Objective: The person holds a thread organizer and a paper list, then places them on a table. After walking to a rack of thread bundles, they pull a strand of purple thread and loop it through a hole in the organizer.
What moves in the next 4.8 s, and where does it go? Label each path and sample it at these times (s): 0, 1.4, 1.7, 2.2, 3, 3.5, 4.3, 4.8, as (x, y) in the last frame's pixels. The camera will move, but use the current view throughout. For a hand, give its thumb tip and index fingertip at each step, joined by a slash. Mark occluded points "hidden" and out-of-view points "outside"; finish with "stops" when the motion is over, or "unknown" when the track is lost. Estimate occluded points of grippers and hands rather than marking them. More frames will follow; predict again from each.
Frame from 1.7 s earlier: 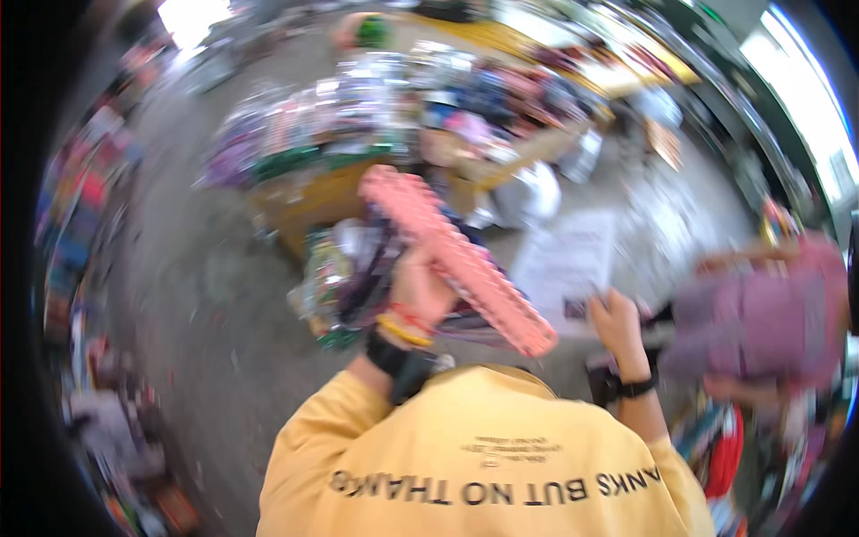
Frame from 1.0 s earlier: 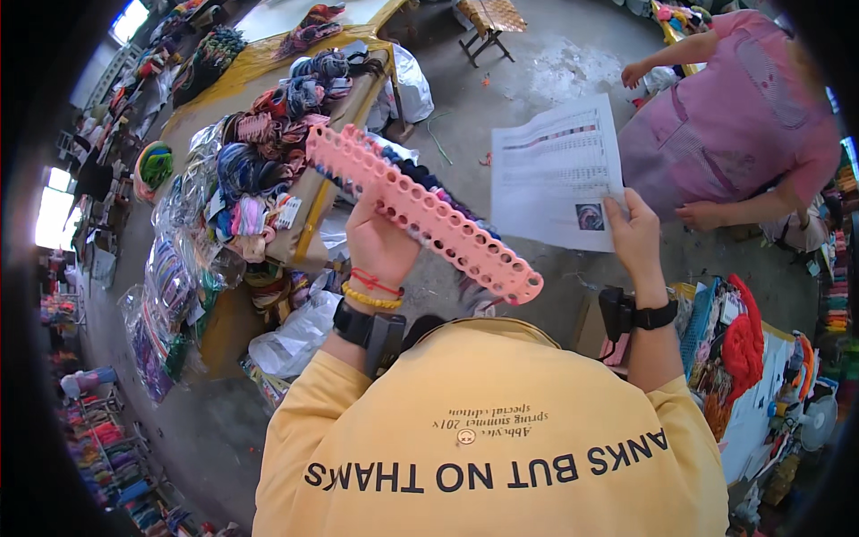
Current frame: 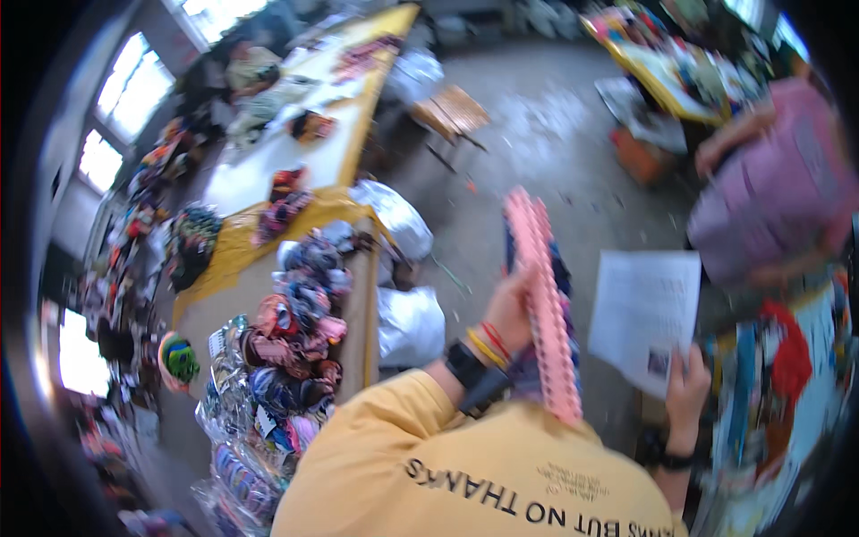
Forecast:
pink thread organizers with multicolored threads: (544, 302) (740, 399) (780, 427) (823, 421) (798, 407) (809, 418) stops
printed white paper list: (644, 317) (724, 416) (752, 446) (795, 477) (808, 463) (774, 438) (761, 440) (760, 437)
left hand: (530, 264)/(550, 270) (699, 323)/(718, 339) (754, 356)/(764, 367) (820, 387)/(823, 378) (775, 386)/(776, 380) (779, 405)/(768, 418) (760, 415)/(757, 414) (761, 423)/(753, 427)
right hand: (678, 356)/(678, 345) (729, 472)/(735, 462) (743, 503)/(751, 495) unknown

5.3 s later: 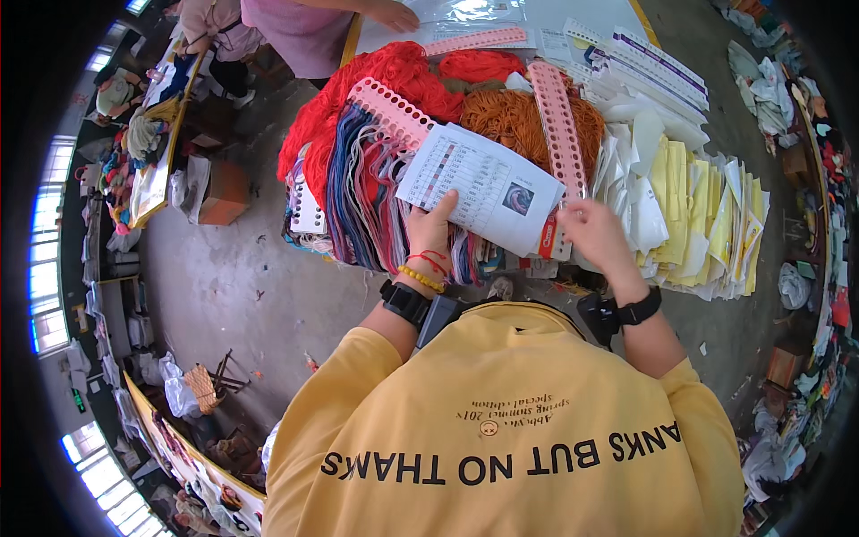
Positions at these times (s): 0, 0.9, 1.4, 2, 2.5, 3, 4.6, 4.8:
pink thread organizers with multicolored threads: (407, 124) (407, 124) (407, 124) (407, 124) (407, 124) (407, 124) (341, 140) (300, 154)
printed white paper list: (481, 187) (435, 223) (448, 227) (433, 215) (442, 237) (469, 220) (375, 178) (344, 198)
left hand: (453, 192)/(447, 184) (388, 194)/(412, 181) (443, 205)/(446, 192) (404, 195)/(409, 191) (386, 219)/(377, 198) (413, 244)/(410, 226) (364, 160)/(380, 168) (324, 185)/(345, 182)
right hand: (556, 218)/(557, 214) (444, 198)/(432, 232) (458, 225)/(471, 205) (493, 241)/(475, 210) (512, 260)/(496, 244) (528, 215)/(522, 192) (390, 220)/(396, 193) (360, 233)/(364, 201)

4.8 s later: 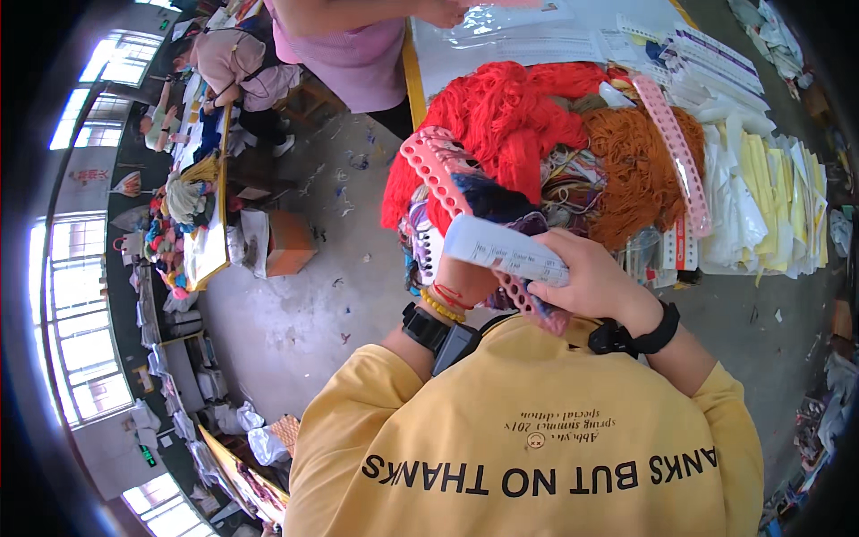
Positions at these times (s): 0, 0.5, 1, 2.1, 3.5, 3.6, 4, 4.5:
pink thread organizers with multicolored threads: (486, 215) (479, 242) (495, 243) (490, 256) (520, 235) (526, 240) (554, 240) (555, 256)
printed white paper list: (507, 251) (587, 197) (584, 167) (506, 233) (549, 216) (552, 212) (556, 207) (561, 199)
left hand: (473, 237)/(497, 231) (479, 254)/(501, 234) (495, 206)/(513, 213) (502, 225)/(519, 212) (447, 244)/(448, 214) (437, 229)/(437, 198) (466, 211)/(467, 181) (463, 244)/(453, 221)
right hand: (536, 287)/(531, 252) (563, 243)/(563, 226) (567, 197)/(565, 182) (531, 289)/(542, 212) (596, 286)/(587, 223) (600, 298)/(586, 239) (632, 292)/(591, 262) (643, 309)/(598, 268)

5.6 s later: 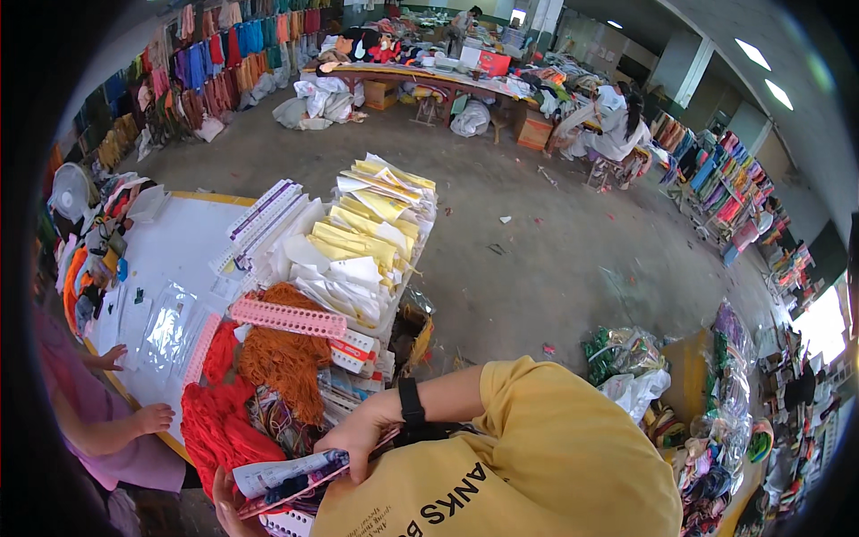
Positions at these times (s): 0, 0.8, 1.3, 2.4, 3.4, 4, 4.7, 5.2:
pink thread organizers with multicolored threads: (309, 478) (328, 511) (338, 516) (418, 490) (485, 480) outside hidden hidden
printed white paper list: (285, 471) (309, 492) (319, 510) (405, 483) (474, 482) outside hidden hidden
left hand: (218, 502)/(214, 475) outside/(250, 517) outside/(297, 533) (428, 515)/(395, 497) (496, 499)/(469, 497) outside unknown
right hand: (360, 485)/(326, 474) (363, 488)/(334, 476) (366, 497)/(338, 475) (444, 464)/(399, 468) (486, 450)/(471, 463) (474, 522)/outside unknown

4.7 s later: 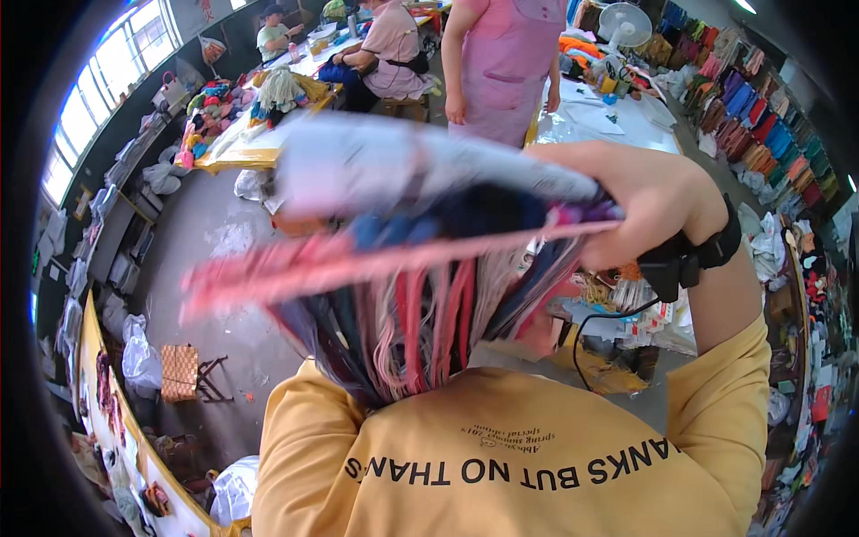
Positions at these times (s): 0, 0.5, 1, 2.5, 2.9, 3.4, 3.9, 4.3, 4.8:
pink thread organizers with multicolored threads: (409, 252) (487, 190) (460, 251) (602, 235) (585, 239) (576, 211) (563, 224) (571, 220) (629, 218)
printed white paper list: (423, 168) (501, 148) (472, 192) (615, 199) (591, 204) (565, 169) (561, 189) (573, 179) (647, 186)
left hand: (441, 244)/(525, 271) (383, 282)/(481, 278) (417, 305)/(416, 282) (546, 316)/(542, 301) (550, 323)/(544, 310) (559, 330)/(557, 331) (540, 303)/(529, 290) (545, 338)/(544, 336) (564, 282)/(558, 281)
right hand: (593, 270)/(529, 224) (561, 250)/(527, 209) (534, 307)/(494, 285) (644, 265)/(611, 261) (638, 259)/(604, 257) (622, 219)/(589, 225) (610, 229)/(582, 236) (629, 236)/(596, 239) (662, 250)/(632, 250)

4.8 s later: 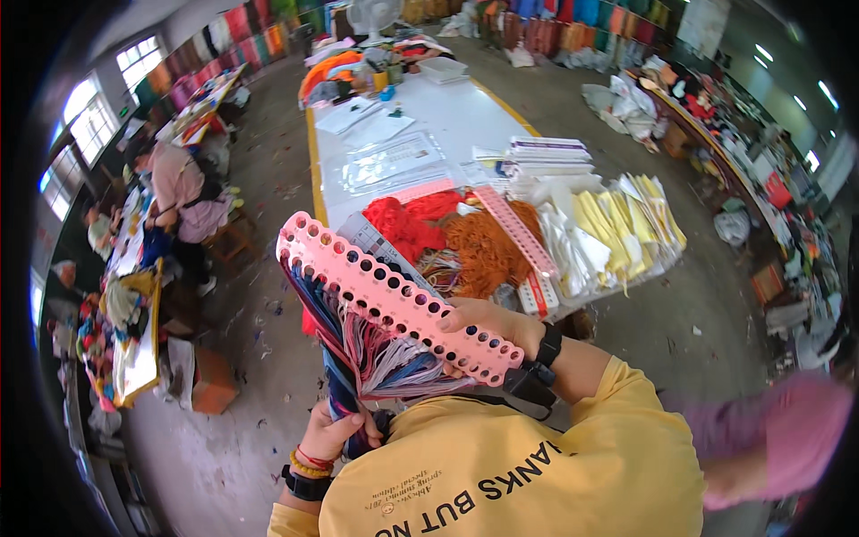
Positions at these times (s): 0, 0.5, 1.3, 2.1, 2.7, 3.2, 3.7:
pink thread organizers with multicolored threads: (392, 298) (394, 385) (436, 359) (422, 363) (419, 362) (395, 381) (401, 381)
printed white paper list: (383, 250) (386, 346) (436, 314) (384, 333) (394, 321) (404, 307) (403, 323)
left hand: (368, 421)/(367, 415) (345, 479)/(365, 468) (395, 424)/(386, 413) (361, 381)/(359, 373) (396, 429)/(398, 416) (383, 426)/(353, 354) (389, 428)/(365, 369)
right hand: (443, 326)/(418, 333) (441, 420)/(416, 406) (481, 385)/(443, 398) (455, 392)/(471, 364) (445, 391)/(422, 386) (453, 411)/(418, 432) (437, 403)/(413, 397)

